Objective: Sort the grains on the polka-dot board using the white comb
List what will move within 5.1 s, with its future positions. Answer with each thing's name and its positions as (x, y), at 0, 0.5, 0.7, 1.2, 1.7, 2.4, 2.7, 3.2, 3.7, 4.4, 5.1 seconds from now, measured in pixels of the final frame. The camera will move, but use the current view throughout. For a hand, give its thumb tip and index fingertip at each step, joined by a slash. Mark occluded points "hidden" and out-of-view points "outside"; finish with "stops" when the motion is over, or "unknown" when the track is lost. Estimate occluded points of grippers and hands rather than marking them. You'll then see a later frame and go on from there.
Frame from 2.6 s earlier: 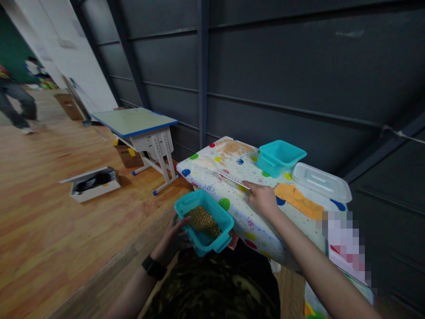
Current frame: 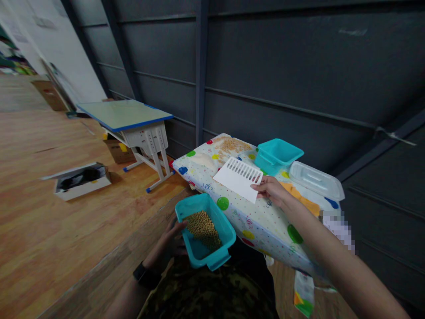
white slotted comb: (238, 179) (240, 162) (227, 175) (241, 163) (233, 175) (235, 184) (240, 174) (226, 177) (232, 181) (230, 186) (233, 180)
teal container with beans: (205, 230) (204, 230) (203, 229) (202, 228) (202, 227) (199, 228) (199, 227) (199, 226) (199, 223) stops
right hand: (250, 188)/(250, 182) (249, 172)/(248, 168) (239, 183)/(238, 177) (251, 173)/(251, 169) (249, 183)/(241, 178) (249, 189)/(241, 184) (248, 181)/(245, 181) (247, 188)/(237, 180) (248, 190)/(241, 188) (247, 195)/(240, 194) (250, 191)/(244, 190)

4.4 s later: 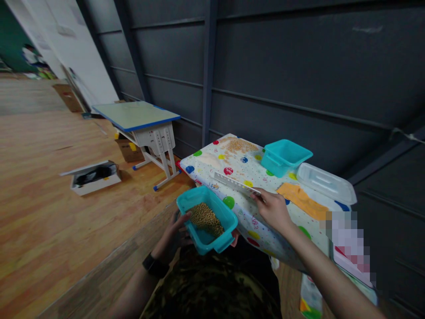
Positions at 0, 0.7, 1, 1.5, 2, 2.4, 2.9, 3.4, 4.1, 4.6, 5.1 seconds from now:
white slotted comb: (236, 185) (239, 180) (240, 181) (240, 185) (240, 183) (241, 180) (241, 183) (239, 184) (242, 197) (246, 203) (251, 189)
right hand: (253, 195)/(246, 194) (256, 191)/(249, 190) (259, 193)/(251, 188) (259, 196)/(251, 191) (259, 194)/(250, 190) (260, 192)/(252, 188) (260, 193)/(252, 189) (260, 196)/(250, 189) (265, 210)/(251, 200) (268, 217)/(254, 210) (270, 204)/(261, 200)

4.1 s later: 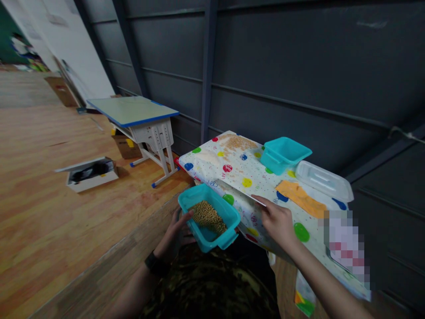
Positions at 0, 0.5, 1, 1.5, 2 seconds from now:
white slotted comb: (241, 194) (245, 201) (250, 186) (249, 190) (246, 177)
right hand: (264, 207)/(251, 198) (267, 215)/(253, 208) (269, 201)/(260, 198) (269, 202)/(261, 197) (262, 188)/(257, 186)

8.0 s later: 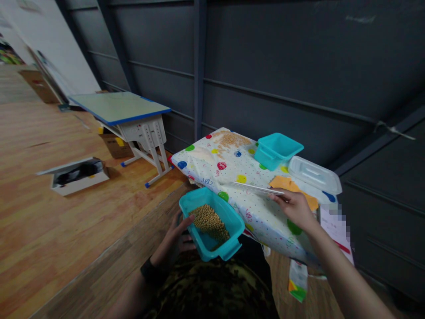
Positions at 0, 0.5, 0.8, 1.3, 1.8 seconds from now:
white slotted comb: (258, 188) (264, 186) (267, 188) (267, 190) (263, 195)
right hand: (269, 193)/(264, 196) (278, 191)/(275, 195) (279, 196)/(277, 199) (282, 198)/(279, 200) (279, 202)/(276, 204)

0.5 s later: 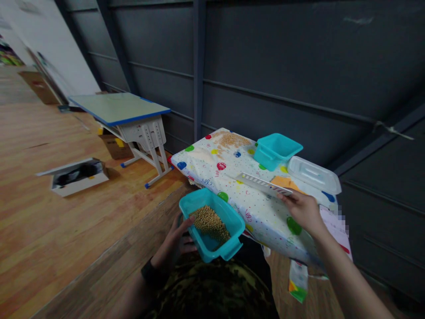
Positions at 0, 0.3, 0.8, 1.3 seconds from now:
right hand: (277, 191)/(275, 195) (278, 195)/(276, 199) (281, 198)/(278, 200) (278, 202)/(275, 204)

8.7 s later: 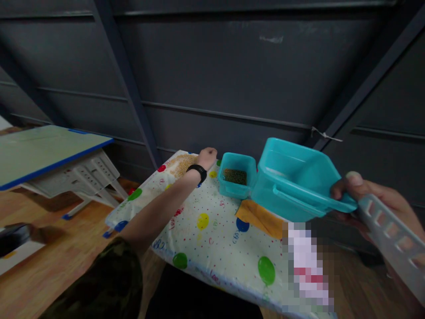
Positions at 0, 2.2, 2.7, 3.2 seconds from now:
white slotted comb: (394, 241) (151, 182) (165, 191) (186, 199)
empty teal container: (299, 182) (114, 302) (124, 285) (136, 285)
left hand: (223, 147)/(222, 147) outside/(87, 316) (97, 305)/(103, 285) (107, 303)/(113, 280)
right hand: (342, 175)/(330, 199) (163, 180)/(168, 181) (175, 189)/(180, 189) (199, 214)/(193, 205)

